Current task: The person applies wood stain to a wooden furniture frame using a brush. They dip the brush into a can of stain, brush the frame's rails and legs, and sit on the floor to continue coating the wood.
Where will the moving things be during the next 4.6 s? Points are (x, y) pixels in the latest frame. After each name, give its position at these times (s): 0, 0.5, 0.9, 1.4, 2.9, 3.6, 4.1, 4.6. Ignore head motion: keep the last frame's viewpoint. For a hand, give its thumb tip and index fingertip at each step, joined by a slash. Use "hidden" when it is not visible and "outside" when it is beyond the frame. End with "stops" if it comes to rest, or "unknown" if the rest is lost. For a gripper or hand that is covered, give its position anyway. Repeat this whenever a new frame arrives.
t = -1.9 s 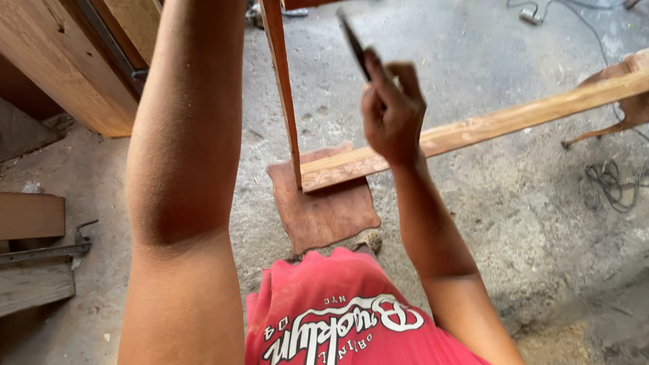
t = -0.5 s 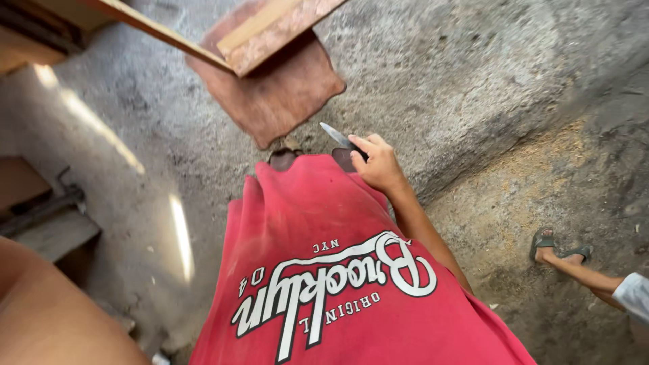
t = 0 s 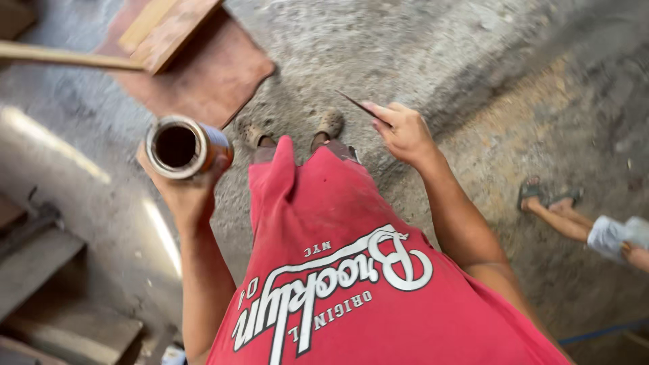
small yellow tin can: (187, 148) (264, 87) (268, 62) (281, 47) (221, 42) (225, 47) (184, 71) (214, 65)
narrow metal putty knife: (363, 108) (292, 93) hidden hidden (233, 53) (240, 63) (241, 46) (279, 29)
left hand: (224, 161)/(161, 139) (273, 100)/(242, 62) (272, 70)/(254, 29) (280, 55)/(270, 15) (243, 51)/(182, 21) (233, 55)/(199, 33) (220, 69)/(140, 61) (241, 61)/(168, 54)
right hand: (375, 123)/(368, 104) (333, 98)/(315, 80) (295, 86)/(290, 80) (307, 66)/(302, 53) (236, 50)/(241, 47) (243, 69)/(243, 61) (258, 43)/(259, 27) (311, 21)/(294, 1)

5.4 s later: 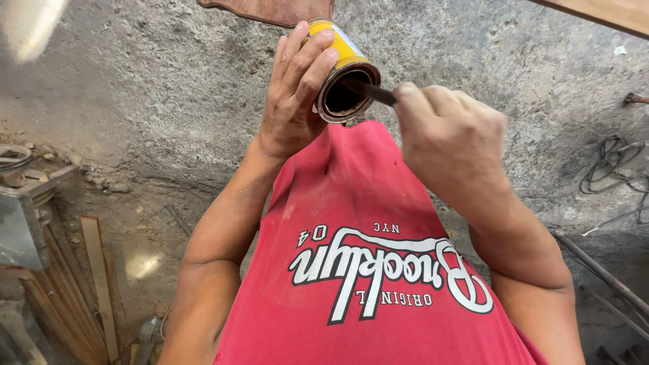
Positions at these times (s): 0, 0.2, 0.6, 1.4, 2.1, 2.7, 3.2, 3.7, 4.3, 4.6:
small yellow tin can: (342, 76) (350, 62) (325, 31) (348, 7) (324, 2) (324, 26) (342, 71) (311, 82) (347, 106) (372, 96)
narrow metal putty knife: (373, 92) (372, 83) (369, 65) (364, 31) (390, 34) (434, 33) outside outside outside outside
left hand: (344, 90)/(333, 53) (344, 70)/(342, 32) (329, 43)/outside (346, 26)/outside (342, 19)/outside (343, 60)/outside (375, 78)/(321, 63) (336, 83)/(279, 75) (368, 100)/(329, 109) (391, 88)/(354, 103)
right hand: (406, 108)/(407, 100) (388, 80)/(391, 82) (352, 52)/(357, 50) (384, 27)/(402, 23) (417, 41)/(429, 27) (453, 54)/(456, 47) outside outside outside outside

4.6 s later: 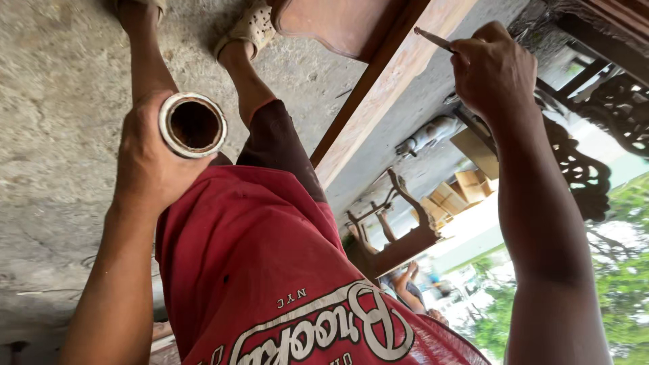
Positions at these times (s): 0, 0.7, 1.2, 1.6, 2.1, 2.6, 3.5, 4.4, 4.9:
small yellow tin can: (192, 125) (216, 133) (220, 135) (215, 136) (214, 130) (214, 127) (240, 129) (227, 128) (224, 121)
narrow metal putty knife: (434, 40) (430, 23) (421, 12) (424, 25) (426, 25) (424, 24) (421, 22) (420, 30) (428, 22)
left hand: (213, 149)/(169, 97) (233, 147)/(191, 104) (235, 148)/(197, 108) (231, 151)/(188, 107) (229, 146)/(187, 100) (249, 143)/(210, 89) (254, 145)/(219, 100) (241, 145)/(197, 100) (239, 139)/(200, 93)
right hand: (455, 54)/(457, 54) (462, 37)/(471, 45) (456, 10)/(459, 8) (460, 18)/(466, 17) (459, 35)/(463, 26) (379, 69)/(385, 75) (446, 18)/(454, 23) (436, 35)/(452, 36) (450, 30)/(459, 31)

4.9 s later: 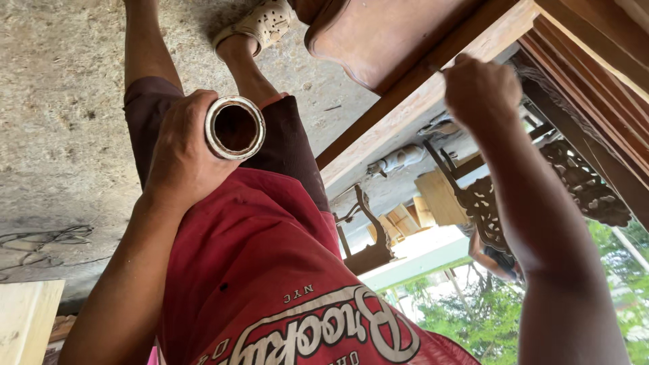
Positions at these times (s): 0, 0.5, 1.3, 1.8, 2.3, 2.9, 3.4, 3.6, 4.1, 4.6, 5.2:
narrow metal putty knife: (438, 70) (447, 67) (443, 68) (441, 68) (432, 76) (430, 77) (451, 67) (443, 74) (444, 71) (456, 54) (447, 78)
left hand: (244, 147)/(218, 96) (247, 144)/(222, 91) (246, 148)/(222, 95) (250, 143)/(223, 91) (251, 144)/(226, 91) (253, 142)/(224, 91) (244, 140)/(214, 89) (247, 141)/(219, 88) (253, 136)/(222, 84) (242, 137)/(211, 85) (245, 138)/(219, 83)
right hand: (457, 83)/(463, 85) (470, 76)/(474, 81) (477, 64)/(484, 74) (471, 74)/(474, 70) (455, 87)/(461, 82) (450, 89)/(454, 87) (479, 71)/(482, 77) (458, 83)/(472, 92) (464, 72)/(478, 93) (472, 58)/(483, 77) (472, 89)/(476, 95)

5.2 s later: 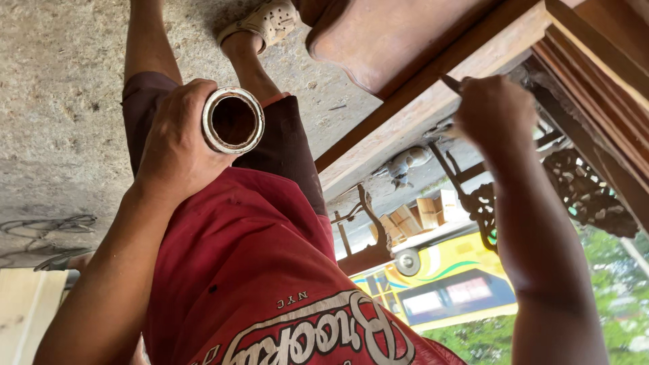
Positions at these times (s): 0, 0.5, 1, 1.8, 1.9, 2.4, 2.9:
small yellow tin can: (232, 121) (248, 126) (269, 156) (109, 200) (102, 201) (190, 221) (199, 243)
narrow metal putty knife: (452, 84) (405, 127) (384, 155) (301, 214) (296, 218) (271, 241) (203, 258)
left hand: (243, 140)/(215, 86) (255, 144)/(237, 92) (274, 171)/(265, 128) (126, 218)/(99, 173) (118, 221)/(92, 176) (189, 230)/(196, 202) (189, 250)/(217, 227)
right hand: (477, 96)/(481, 103) (424, 145)/(417, 136) (389, 178)/(391, 151) (309, 231)/(305, 210) (304, 235)/(301, 215) (274, 259)/(274, 240) (202, 274)/(209, 256)

